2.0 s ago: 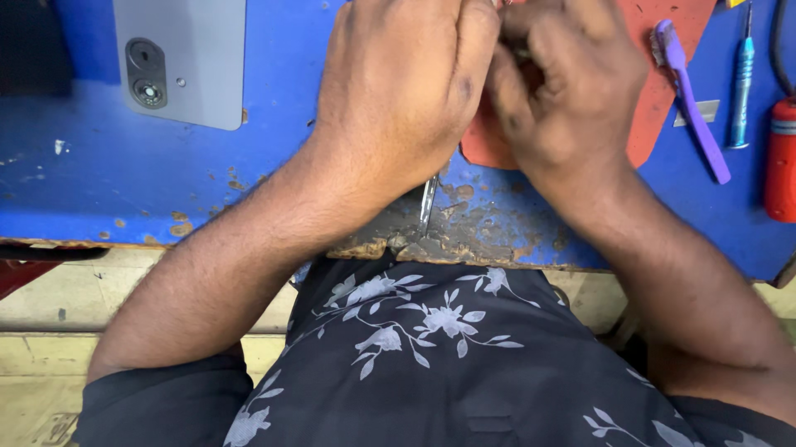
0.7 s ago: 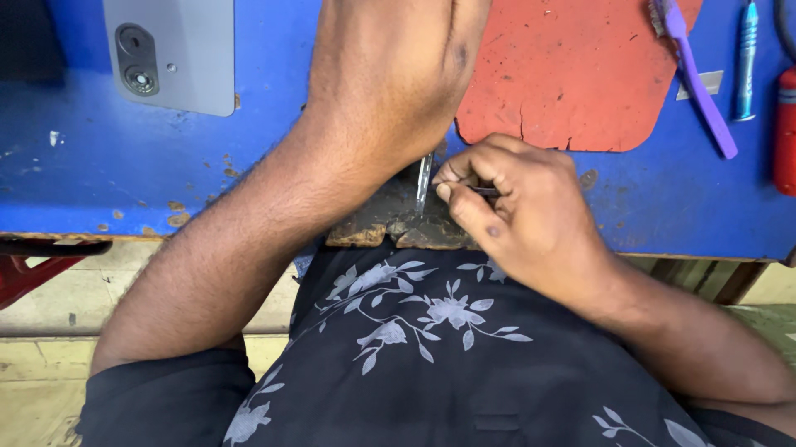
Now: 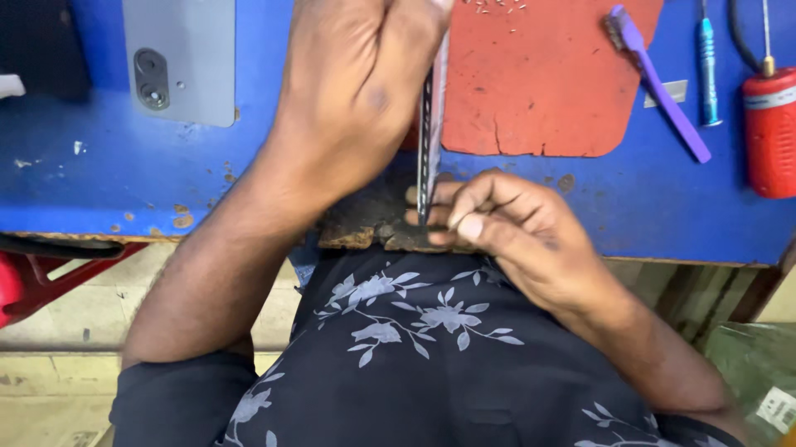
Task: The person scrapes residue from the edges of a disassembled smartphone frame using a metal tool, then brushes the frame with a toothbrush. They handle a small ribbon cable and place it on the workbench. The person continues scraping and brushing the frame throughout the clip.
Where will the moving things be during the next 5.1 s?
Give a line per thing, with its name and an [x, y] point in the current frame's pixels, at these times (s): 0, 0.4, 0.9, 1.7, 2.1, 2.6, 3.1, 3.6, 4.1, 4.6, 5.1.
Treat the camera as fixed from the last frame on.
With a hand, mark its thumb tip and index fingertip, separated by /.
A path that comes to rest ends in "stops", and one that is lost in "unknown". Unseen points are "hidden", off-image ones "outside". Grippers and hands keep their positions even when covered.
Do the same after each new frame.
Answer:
silver phone chassis plate: [434, 99] [504, 65] [481, 62] [505, 124] [500, 125] [495, 137] [488, 155] [516, 164] [517, 120] [500, 138] [503, 132]
small metal scraper blade: [525, 141] [564, 106] [504, 93] hidden hidden [491, 155] [485, 166] [521, 129] [560, 88] [518, 126] [513, 168]
left hand: outside/[428, 39] [501, 87]/[482, 33] [451, 70]/[441, 1] [491, 195]/[522, 170] [490, 190]/[521, 176] [504, 192]/[525, 176] [495, 213]/[518, 185] [492, 222]/[518, 264] [482, 220]/[504, 244] [468, 240]/[473, 265] [458, 234]/[474, 255]
right hand: [469, 218]/[459, 221] [569, 109]/[573, 106] [520, 101]/[525, 92] [512, 116]/[524, 105] [511, 115]/[521, 113] [495, 163]/[505, 153] [500, 173]/[501, 161] [566, 118]/[567, 118] [549, 84]/[555, 80] [525, 130]/[531, 126] [493, 201]/[502, 193]

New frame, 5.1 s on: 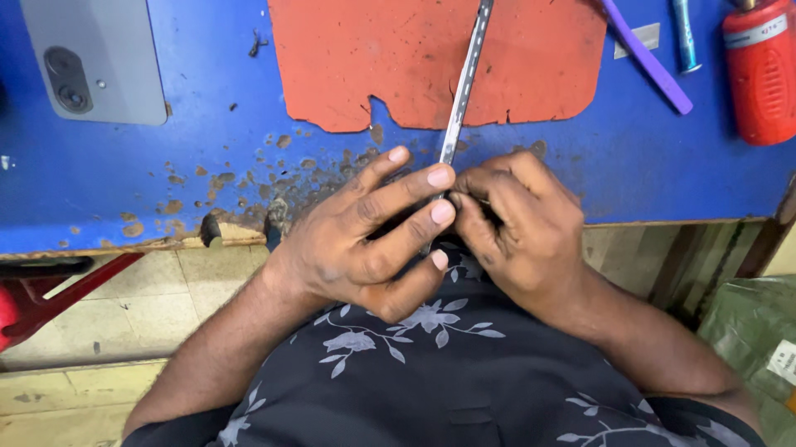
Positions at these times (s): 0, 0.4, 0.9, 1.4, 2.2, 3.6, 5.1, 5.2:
silver phone chassis plate: [456, 118] [456, 117] [457, 115] [452, 113] [416, 142] [406, 132] outside [493, 415]
small metal scraper blade: [476, 155] [476, 190] [477, 230] [467, 217] hidden hidden [542, 129] [542, 129]
purple toothbrush: [642, 52] [642, 52] [642, 52] [642, 52] [642, 52] [642, 52] outside [651, 9]
left hand: [423, 232]/[436, 257] [434, 215]/[438, 235] [435, 211]/[439, 224] [424, 215]/[434, 224] [356, 213]/[387, 41] [352, 213]/[402, 64] unknown
right hand: [460, 192]/[466, 183] [449, 229]/[456, 213] [453, 228]/[455, 219] [457, 226]/[447, 229] [423, 180]/[422, 159] [375, 190]/[378, 176] [658, 54]/[663, 25] [661, 63]/[667, 49]

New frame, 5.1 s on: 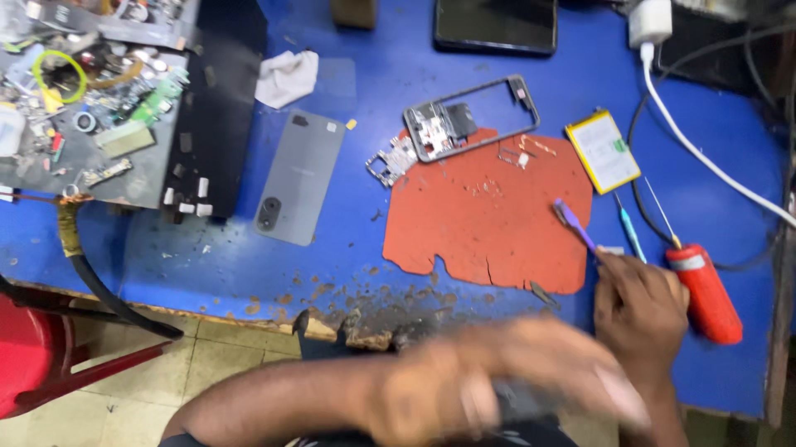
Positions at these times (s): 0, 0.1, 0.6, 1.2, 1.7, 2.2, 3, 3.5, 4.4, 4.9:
silver phone chassis plate: [525, 404] [509, 373] [453, 268] [452, 277] [452, 290] [453, 295] [453, 304] [454, 292] [451, 306] [450, 281]
purple toothbrush: [587, 238] [593, 247] [613, 264] [618, 271] [609, 272] [604, 271] [601, 267] [507, 257] [562, 261] [481, 273]
left hand: [440, 296]/[541, 286] [432, 285]/[538, 277] [391, 188]/[481, 180] [394, 202]/[475, 188] [396, 227]/[453, 216] [401, 229]/[454, 228] [399, 232]/[456, 240] [410, 250]/[451, 235] [401, 226]/[456, 235] [396, 222]/[467, 207]
right hand: [607, 271]/[605, 256] [610, 276]/[610, 269] [627, 290]/[629, 277] [622, 287]/[630, 280] [616, 285]/[623, 279] [613, 287]/[618, 279] [610, 281]/[615, 273] [528, 274]/[531, 267] [583, 267]/[586, 270] [516, 283]/[510, 274]

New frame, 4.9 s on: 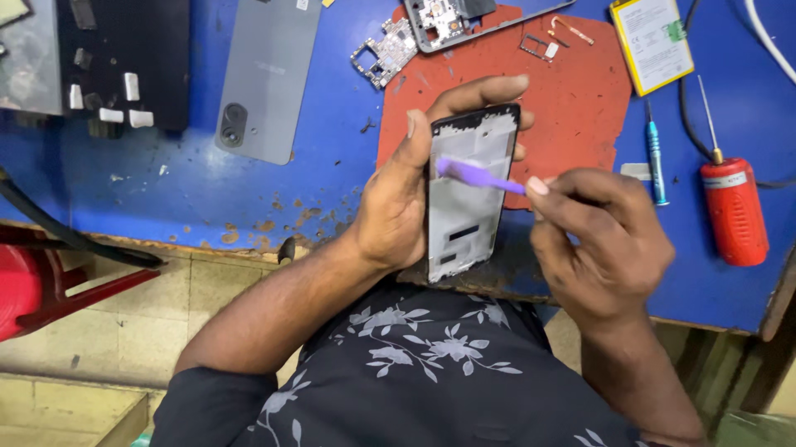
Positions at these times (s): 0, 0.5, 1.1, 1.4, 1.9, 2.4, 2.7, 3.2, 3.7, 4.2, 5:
silver phone chassis plate: [469, 196] [419, 142] [418, 131] [411, 130] [394, 132] [375, 125] [364, 121] [360, 125] [410, 141] [370, 109] [513, 277]
purple toothbrush: [512, 186] [491, 238] [465, 244] [543, 238] [559, 210] [521, 242] [480, 246] [546, 192] [486, 114] [610, 193] [638, 178]
left hand: [401, 112]/[496, 95] [326, 48]/[430, 45] [335, 48]/[433, 58] [343, 50]/[423, 56] [297, 43]/[406, 67] [281, 58]/[362, 56] [232, 56]/[347, 48] [227, 57]/[351, 55] [280, 77]/[386, 58] [226, 36]/[348, 19] [438, 159]/[586, 188]
right hand: [545, 198]/[544, 188] [507, 244]/[509, 236] [502, 264]/[494, 239] [551, 245]/[556, 226] [583, 214]/[586, 207] [541, 245]/[539, 235] [511, 243]/[509, 243] [545, 222]/[549, 220] [513, 164]/[515, 156] [617, 222]/[622, 216] [646, 199]/[656, 192]

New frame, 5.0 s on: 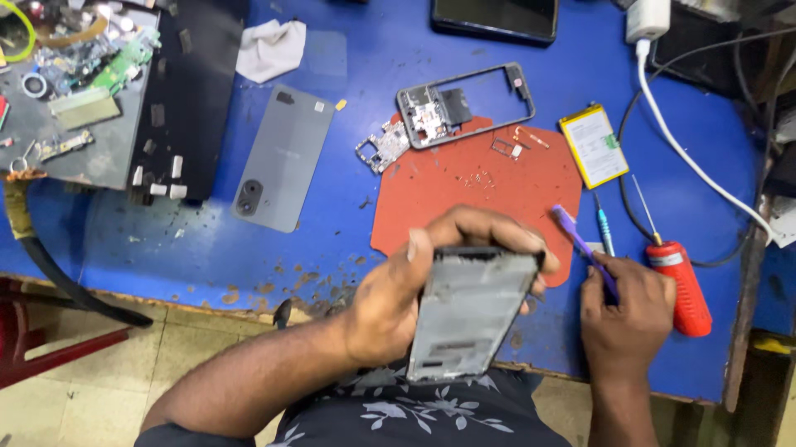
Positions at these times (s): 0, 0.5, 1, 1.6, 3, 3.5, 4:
silver phone chassis plate: [468, 315] [512, 326] [498, 259] [496, 258] [465, 233] [581, 164] [590, 163]
purple toothbrush: [587, 252] [589, 261] hidden hidden [571, 251] stops
left hand: [411, 231]/[519, 253] [442, 215]/[551, 232] [457, 188]/[511, 192] [469, 204]/[513, 210] [404, 198]/[467, 164] [425, 137]/[414, 129] unknown
right hand: [595, 269]/[601, 263] [617, 281]/[617, 281] [537, 217]/[555, 209] [512, 213]/[545, 217] [465, 296]/[508, 241] [579, 207]/[616, 169] [589, 208]/[605, 187]

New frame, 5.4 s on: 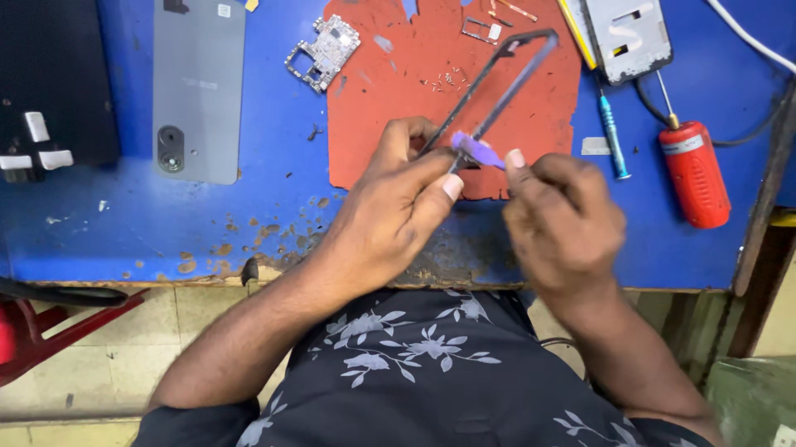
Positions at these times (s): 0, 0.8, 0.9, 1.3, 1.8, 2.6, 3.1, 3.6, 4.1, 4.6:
purple toothbrush: [507, 165] [489, 180] [523, 165] [590, 114] [552, 130] [469, 156] [480, 160] [488, 164] [594, 156] [576, 159]
dark open phone housing frame: [488, 106] [487, 106] [485, 104] [480, 201] [446, 172] [429, 175] [433, 176] [439, 177] [433, 166] [427, 164]
left hand: [450, 186]/[462, 166] [443, 176]/[467, 156] [438, 174]/[469, 149] [417, 158]/[486, 167] [444, 253]/[425, 111] [439, 209]/[420, 123] [440, 210]/[421, 127] [443, 210]/[424, 128] [437, 216]/[410, 120] [385, 188]/[337, 91]
right hand: [511, 186]/[510, 171] [504, 195]/[500, 174] [529, 181]/[524, 161] [565, 126]/[566, 111] [521, 142]/[507, 135] [486, 169]/[494, 165] [485, 170]/[491, 161] [500, 182]/[504, 172] [597, 167]/[607, 165] [585, 135]/[585, 123]

